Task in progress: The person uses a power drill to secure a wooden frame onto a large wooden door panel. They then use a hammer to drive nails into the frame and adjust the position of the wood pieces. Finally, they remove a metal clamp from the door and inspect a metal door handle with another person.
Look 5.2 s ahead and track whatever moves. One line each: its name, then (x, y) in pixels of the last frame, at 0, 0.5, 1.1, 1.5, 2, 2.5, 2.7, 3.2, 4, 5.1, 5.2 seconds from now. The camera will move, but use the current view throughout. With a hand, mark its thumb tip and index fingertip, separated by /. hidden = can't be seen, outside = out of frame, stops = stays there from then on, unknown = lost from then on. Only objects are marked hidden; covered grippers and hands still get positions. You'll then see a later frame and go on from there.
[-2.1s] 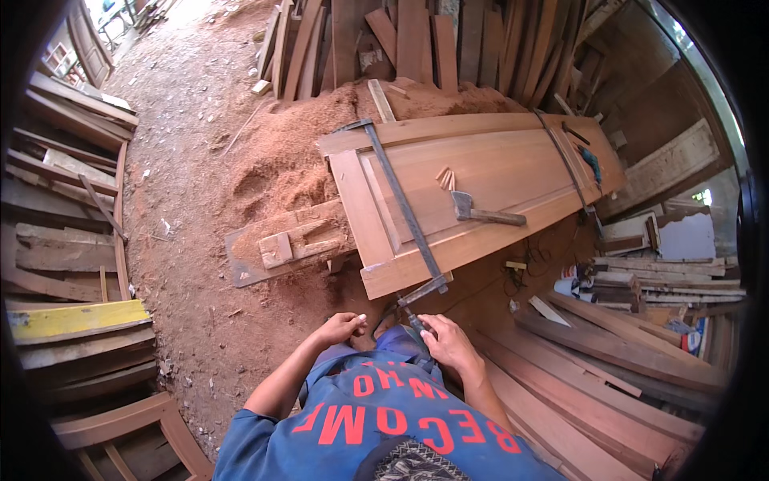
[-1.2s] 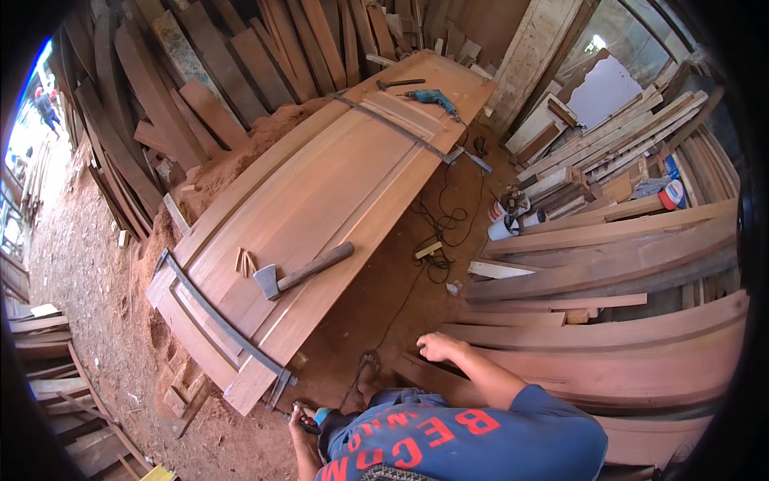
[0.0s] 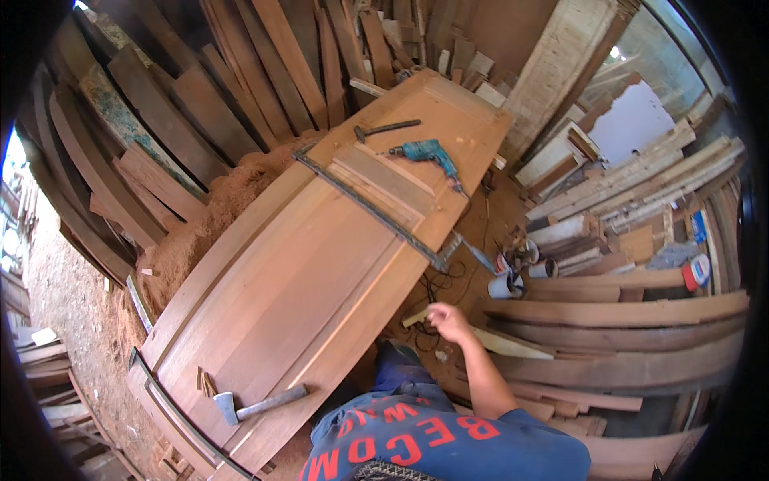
teal power drill: (427, 152) (421, 149) (506, 174) (564, 320) outside outside outside outside outside outside outside
left hand: (271, 421)/(272, 421) (343, 458)/(342, 459) (327, 438)/(323, 437) (349, 427)/(343, 421) (357, 446)/(330, 415) (214, 479)/(218, 478) outside outside outside stops
right hand: (432, 315)/(428, 308) (434, 169)/(446, 162) (518, 204)/(524, 199) (577, 307)/(582, 291) (403, 441)/(385, 415) outside/(245, 469) outside outside outside outside/(210, 480) outside/(211, 480)

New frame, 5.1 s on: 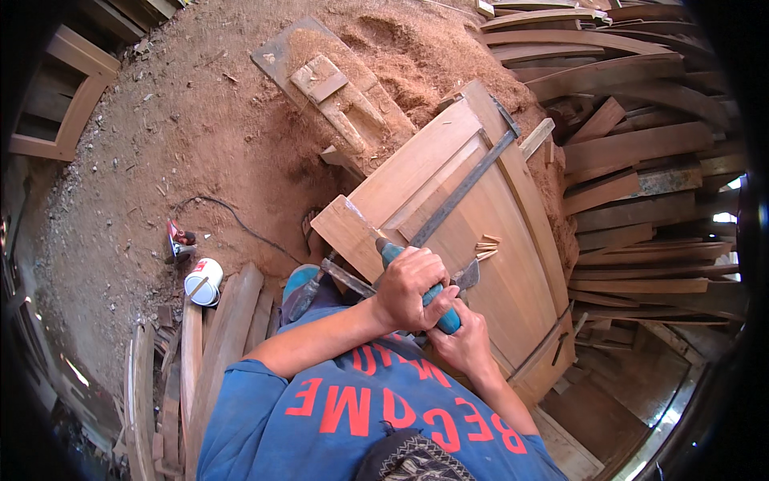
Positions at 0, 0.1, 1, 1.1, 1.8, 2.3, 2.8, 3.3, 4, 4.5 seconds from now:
teal power drill: (423, 289) (424, 288) (417, 278) (416, 277) (409, 269) (411, 265) (410, 263) (409, 263) (405, 257) (415, 263)
left hand: (456, 290)/(438, 287) (458, 291)/(440, 287) (444, 278)/(430, 274) (443, 277)/(429, 273) (427, 264)/(416, 258) (429, 260)/(417, 253) (425, 257)/(414, 249) (422, 258)/(411, 249) (414, 241)/(407, 243) (440, 253)/(424, 253)
right hand: (427, 325)/(438, 303) (429, 327)/(440, 306) (424, 318)/(436, 300) (424, 318)/(436, 300) (431, 312)/(445, 295) (433, 304)/(448, 288) (434, 298)/(445, 283) (433, 296)/(442, 281) (424, 286)/(432, 275) (430, 301)/(443, 290)

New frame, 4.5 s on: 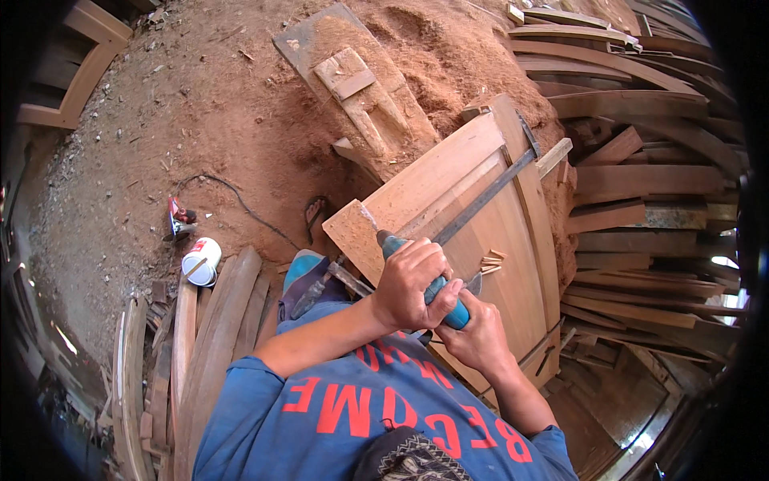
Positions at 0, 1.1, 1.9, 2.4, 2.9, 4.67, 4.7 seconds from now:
teal power drill: (429, 285) (417, 278) (410, 274) (406, 269) (402, 251) (565, 147) (566, 147)
left hand: (458, 283)/(441, 280) (435, 274)/(422, 266) (418, 272)/(410, 258) (405, 263)/(399, 250) (398, 236)/(391, 231) (581, 117)/(565, 125) (581, 117)/(565, 126)
right hand: (438, 321)/(451, 310) (434, 312)/(449, 298) (430, 303)/(440, 289) (429, 298)/(432, 282) (423, 274)/(425, 267) (568, 174)/(563, 173) (568, 174)/(563, 173)

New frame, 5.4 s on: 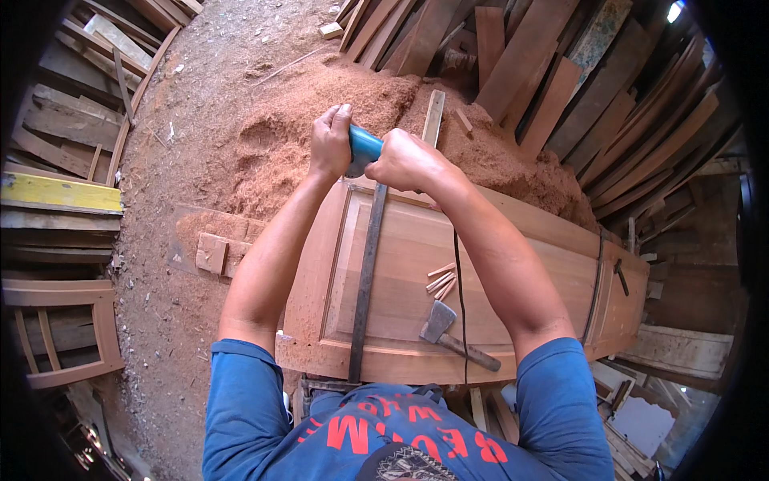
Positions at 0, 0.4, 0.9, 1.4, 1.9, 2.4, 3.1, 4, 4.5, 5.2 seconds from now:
teal power drill: (363, 148) (363, 148) (356, 145) (356, 144) (358, 148) (355, 151) (357, 141) (342, 139) (335, 135) (341, 138)
left hand: (348, 106)/(353, 127) (347, 107)/(352, 125) (338, 108)/(345, 125) (339, 111)/(345, 125) (341, 113)/(348, 126) (340, 119)/(347, 132) (337, 104)/(340, 116) (325, 99)/(328, 117) (318, 97)/(325, 114) (323, 103)/(326, 121)
right hand: (376, 169)/(395, 170) (379, 170)/(397, 176) (379, 166)/(390, 169) (377, 165)/(390, 166) (383, 168)/(390, 170) (379, 172)/(383, 167) (375, 167)/(390, 170) (359, 160)/(373, 161) (354, 150)/(368, 155) (357, 154)/(371, 156)

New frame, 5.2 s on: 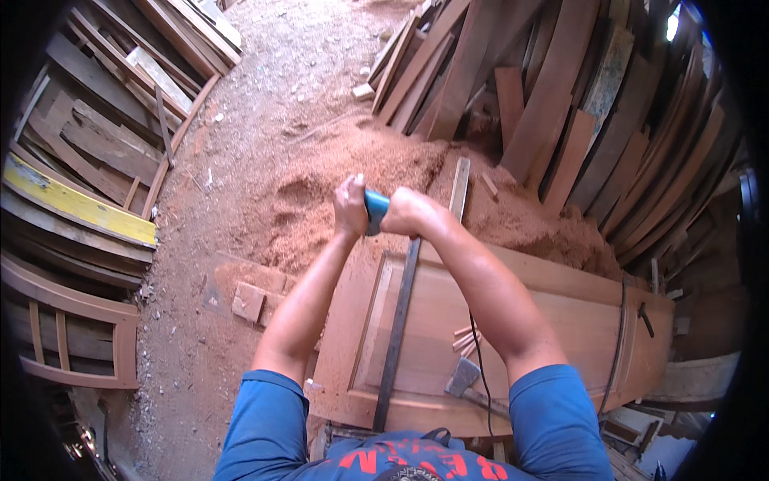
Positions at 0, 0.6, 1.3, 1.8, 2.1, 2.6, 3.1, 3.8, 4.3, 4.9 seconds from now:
teal power drill: (376, 208) (375, 212) (375, 214) (376, 218) (381, 214) (475, 309) (549, 357) (570, 353) stops
left hand: (360, 175)/(362, 191) (360, 180)/(364, 194) (359, 184)/(363, 197) (360, 190)/(367, 203) (361, 181)/(366, 195) (473, 272)/(462, 271) (487, 385)/(489, 380) (449, 360)/(448, 340) (420, 323)/(424, 310) (438, 335)/(433, 326)
right hand: (391, 224)/(404, 225) (395, 227)/(402, 226) (392, 229)/(403, 232) (395, 235)/(403, 235) (394, 232)/(409, 232) (492, 341)/(466, 301) (536, 393)/(549, 369) (554, 382)/(572, 363) (629, 352)/(638, 349) (640, 322)/(641, 321)

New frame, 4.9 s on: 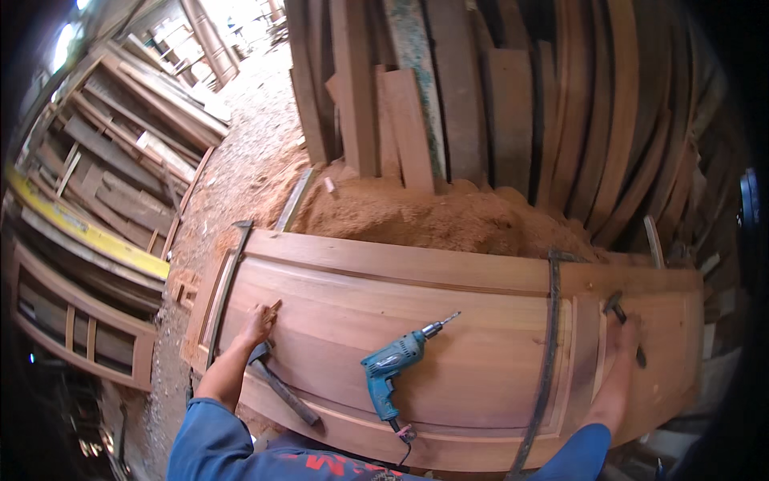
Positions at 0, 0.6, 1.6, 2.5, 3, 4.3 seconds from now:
dark-handled hammer: (624, 325) (545, 418) (278, 378) (243, 364) (210, 346) (146, 325)
small wooden peg: (275, 307) (240, 306) (158, 339) (161, 346) (157, 348) (146, 346)
left hand: (271, 319)/(269, 311) (283, 317)/(282, 312) (210, 339)/(211, 339) (203, 343)/(204, 344) (207, 348)/(201, 345) (212, 393)/(212, 392)
right hand: (625, 319)/(630, 316) (568, 400)/(564, 405) (279, 366)/(283, 364) (245, 357)/(250, 354) (217, 351)/(219, 339) (157, 339)/(163, 337)

